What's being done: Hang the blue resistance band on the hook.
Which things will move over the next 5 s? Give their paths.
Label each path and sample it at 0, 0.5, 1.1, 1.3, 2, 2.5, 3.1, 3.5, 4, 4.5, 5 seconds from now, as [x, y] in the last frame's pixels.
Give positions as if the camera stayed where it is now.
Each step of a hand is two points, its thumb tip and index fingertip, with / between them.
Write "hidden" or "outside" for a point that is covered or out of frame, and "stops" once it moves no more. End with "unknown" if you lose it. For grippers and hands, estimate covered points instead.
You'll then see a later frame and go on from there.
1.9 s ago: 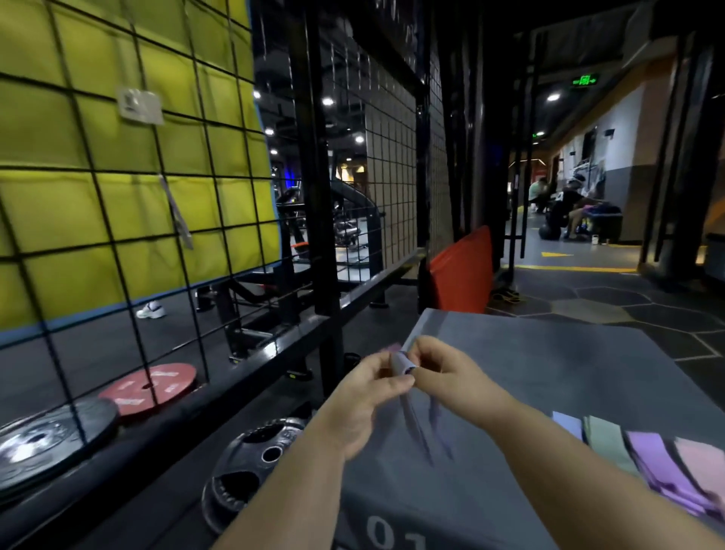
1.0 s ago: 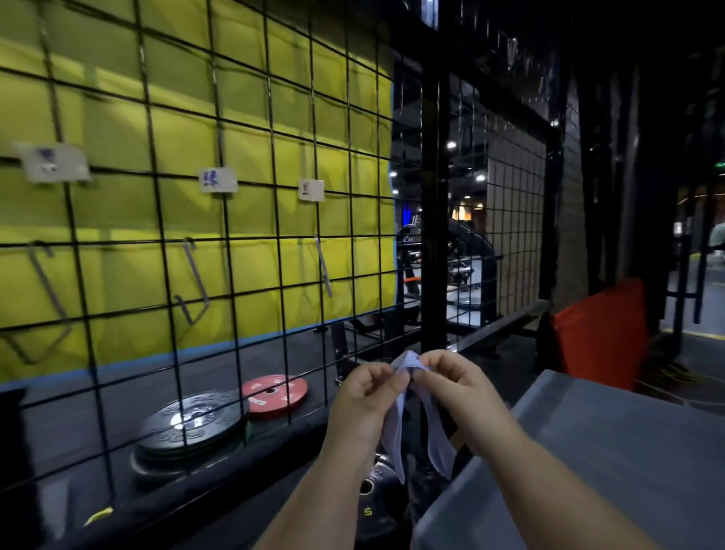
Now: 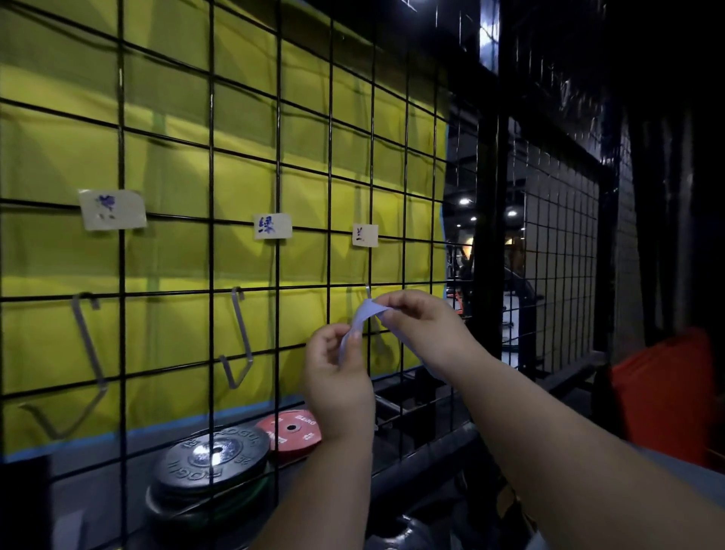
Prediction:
blue resistance band: [365, 315] [385, 334] [395, 377] [395, 374] [385, 401] [387, 382] [379, 400] [381, 410] [368, 400] stops
left hand: [353, 327]/[349, 328] [368, 347]/[369, 337] [380, 363]/[383, 340] [389, 361]/[379, 333] [374, 321]/[389, 332] [368, 317]/[381, 338] [366, 309]/[381, 332] [383, 324]/[369, 321] [373, 431]/[375, 439] [375, 440]/[378, 466] [377, 446]/[379, 469]
right hand: [380, 311]/[371, 304] [392, 330]/[380, 323] [392, 361]/[383, 361] [406, 340]/[379, 354] [385, 349]/[364, 358] [384, 349]/[368, 358] [375, 360]/[353, 366] [378, 391]/[368, 424] [379, 418]/[356, 444] [384, 437]/[369, 461] [384, 445]/[373, 462]

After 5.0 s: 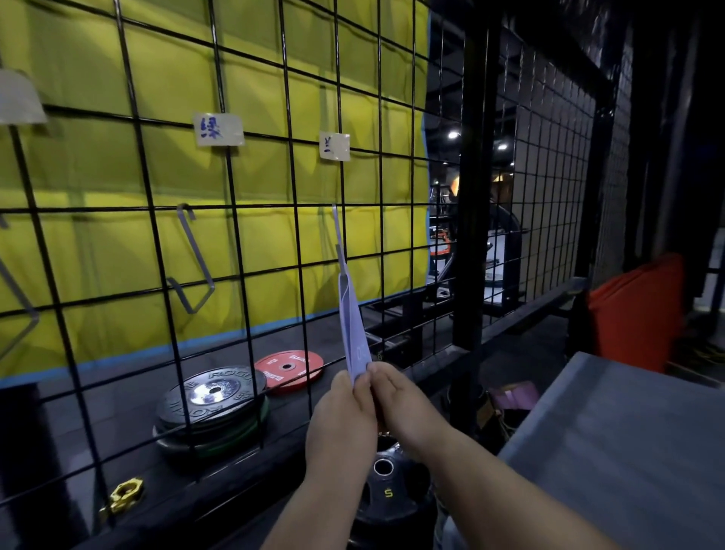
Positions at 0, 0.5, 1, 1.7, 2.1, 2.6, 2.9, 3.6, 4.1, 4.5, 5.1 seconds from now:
blue resistance band: [352, 329] [353, 329] [332, 327] stops
blue resistance band: hidden hidden outside outside outside outside outside [611, 549] [535, 469] [476, 403] [371, 295]
left hand: [358, 367]/[360, 389] [361, 368]/[370, 389] [416, 404]/[417, 427] outside outside outside outside [619, 497]/[629, 502] [537, 437]/[539, 448] [483, 427]/[462, 423] [351, 302]/[348, 305]
right hand: [365, 367]/[354, 383] [372, 366]/[362, 388] [434, 392]/[423, 422] outside outside outside outside outside/[663, 517] [542, 483]/[569, 455] [475, 404]/[507, 395] [393, 309]/[392, 293]

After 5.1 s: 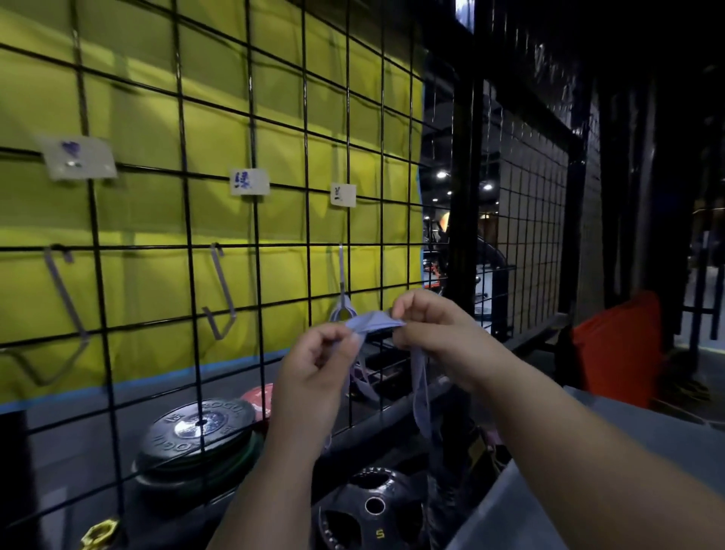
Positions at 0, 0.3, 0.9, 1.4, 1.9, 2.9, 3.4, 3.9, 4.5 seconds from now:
blue resistance band: [374, 325] [348, 279] [349, 294] [365, 339] [373, 350] [355, 360] [370, 353] [371, 349] [357, 340]
left hand: [358, 331]/[356, 334] [327, 287]/[326, 289] [328, 301]/[333, 281] [341, 327]/[347, 315] [357, 319]/[355, 315] [342, 272]/[355, 291] [337, 268]/[350, 286] [334, 271]/[348, 290] [381, 342]/[353, 345]
right hand: [394, 339]/[394, 324] [357, 280]/[370, 274] [355, 292]/[350, 285] [364, 314]/[363, 315] [381, 283]/[349, 311] [364, 305]/[331, 318] [364, 310]/[346, 314] [359, 311]/[343, 321] [368, 359]/[342, 364]

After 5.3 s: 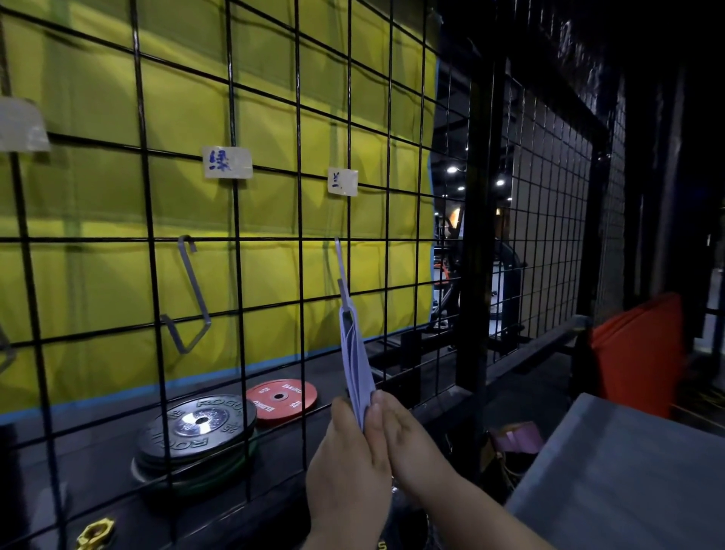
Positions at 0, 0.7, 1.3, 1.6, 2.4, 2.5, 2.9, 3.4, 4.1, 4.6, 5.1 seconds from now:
blue resistance band: hidden hidden hidden outside outside outside outside outside outside outside [480, 457]
left hand: [377, 399]/[365, 404] [367, 404]/[357, 404] [373, 416]/[374, 432] [413, 448]/[421, 465] outside outside outside outside outside [559, 501]/[573, 510] [495, 497]/[471, 462]
right hand: [372, 394]/[345, 405] [373, 400]/[348, 412] [377, 409]/[367, 429] [423, 446]/[415, 465] outside outside outside outside outside outside/[595, 530] [479, 469]/[508, 454]

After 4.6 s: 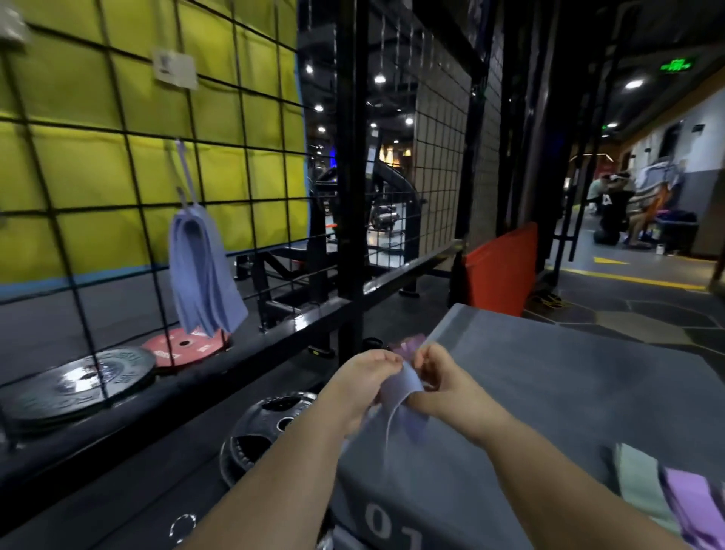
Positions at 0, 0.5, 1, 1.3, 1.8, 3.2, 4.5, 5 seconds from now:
blue resistance band: [401, 397] [331, 335] [254, 281] [210, 228] [189, 180] [233, 269] [237, 272] [235, 265]
left hand: [397, 363]/[405, 366] [333, 357]/[323, 340] [235, 289]/[231, 290] [185, 240]/[182, 239] [155, 183]/[155, 183] [211, 213]/[206, 203] [169, 159]/[191, 182] [171, 169]/[189, 191]
right hand: [407, 402]/[416, 375] [322, 339]/[348, 327] [273, 308]/[270, 283] [223, 246]/[223, 226] [197, 180]/[196, 173] [224, 206]/[202, 222] [213, 197]/[184, 216] [205, 203]/[196, 223]

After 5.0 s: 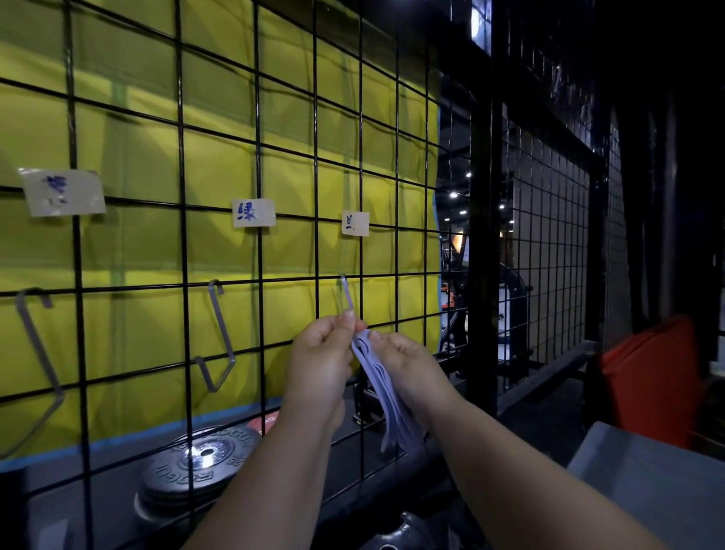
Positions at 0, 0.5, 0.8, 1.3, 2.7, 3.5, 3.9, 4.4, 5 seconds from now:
blue resistance band: [385, 391] [377, 407] [379, 410] [374, 401] [366, 391] [370, 399] [371, 397] [370, 394] [357, 406]
left hand: [349, 308]/[364, 329] [345, 306]/[364, 333] [347, 305]/[366, 336] [388, 365]/[346, 349] [374, 419]/[369, 435] [378, 431]/[367, 432] [379, 433]/[374, 441] [378, 435]/[375, 456] [429, 482]/[431, 495]
right hand: [366, 332]/[357, 350] [373, 357]/[346, 365] [367, 368]/[342, 383] [365, 391]/[338, 397] [380, 425]/[358, 441] [389, 433]/[367, 447] [390, 438]/[368, 455] [389, 430]/[368, 445] [454, 479]/[432, 506]

